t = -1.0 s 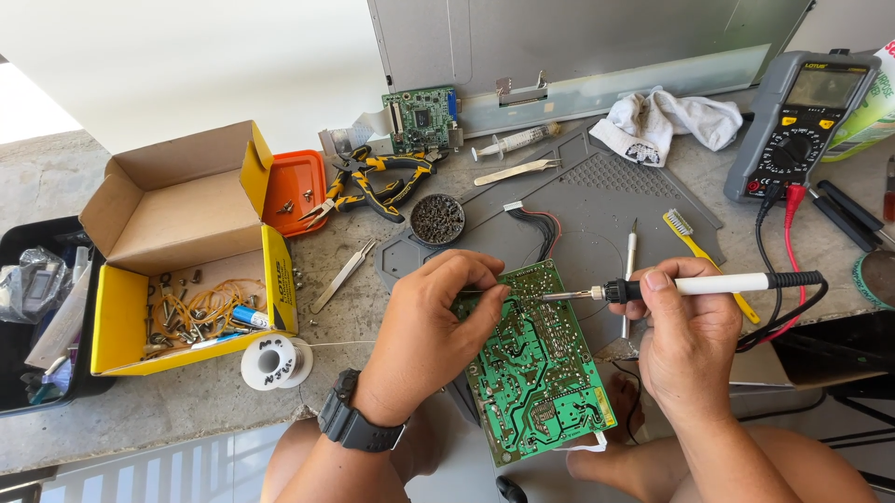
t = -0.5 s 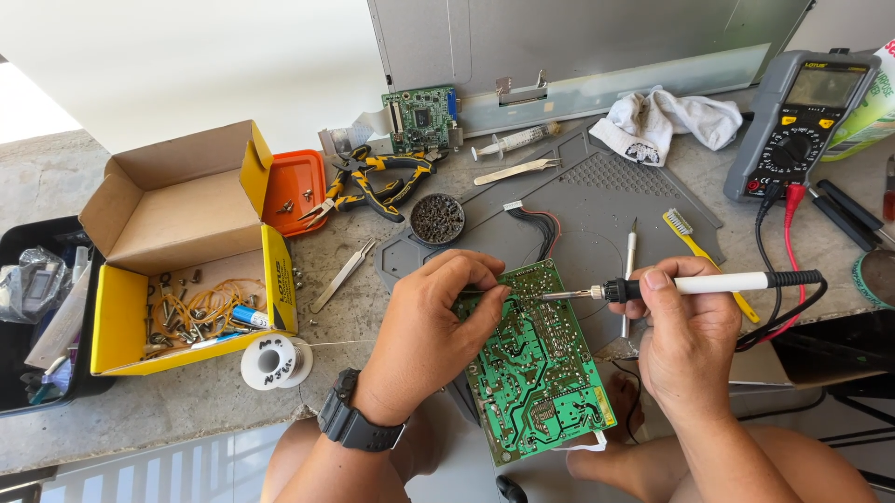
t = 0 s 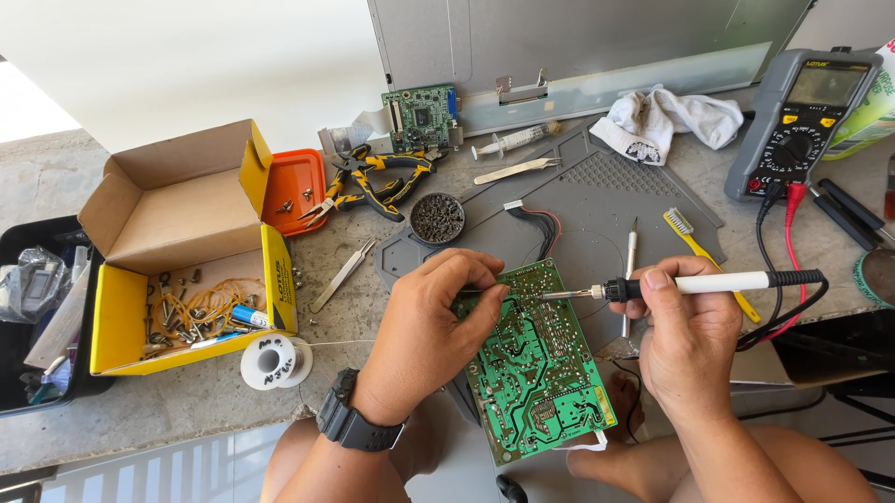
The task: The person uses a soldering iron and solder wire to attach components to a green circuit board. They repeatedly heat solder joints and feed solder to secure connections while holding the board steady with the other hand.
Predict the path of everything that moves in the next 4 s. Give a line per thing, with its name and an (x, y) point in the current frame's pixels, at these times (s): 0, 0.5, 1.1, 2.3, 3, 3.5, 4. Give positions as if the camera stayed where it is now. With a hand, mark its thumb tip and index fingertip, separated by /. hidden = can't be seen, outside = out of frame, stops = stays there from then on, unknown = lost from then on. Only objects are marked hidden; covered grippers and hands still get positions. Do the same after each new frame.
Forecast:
left hand: (501, 291)/(485, 296) (500, 291)/(486, 296) (503, 293)/(487, 298) (507, 299)/(495, 304) (506, 295)/(490, 298) (504, 295)/(490, 298) (484, 275)/(472, 284)
right hand: (654, 273)/(653, 282) (662, 271)/(662, 278) (652, 273)/(651, 282) (652, 273)/(651, 282) (652, 274)/(652, 282) (666, 268)/(660, 277) (674, 262)/(668, 268)

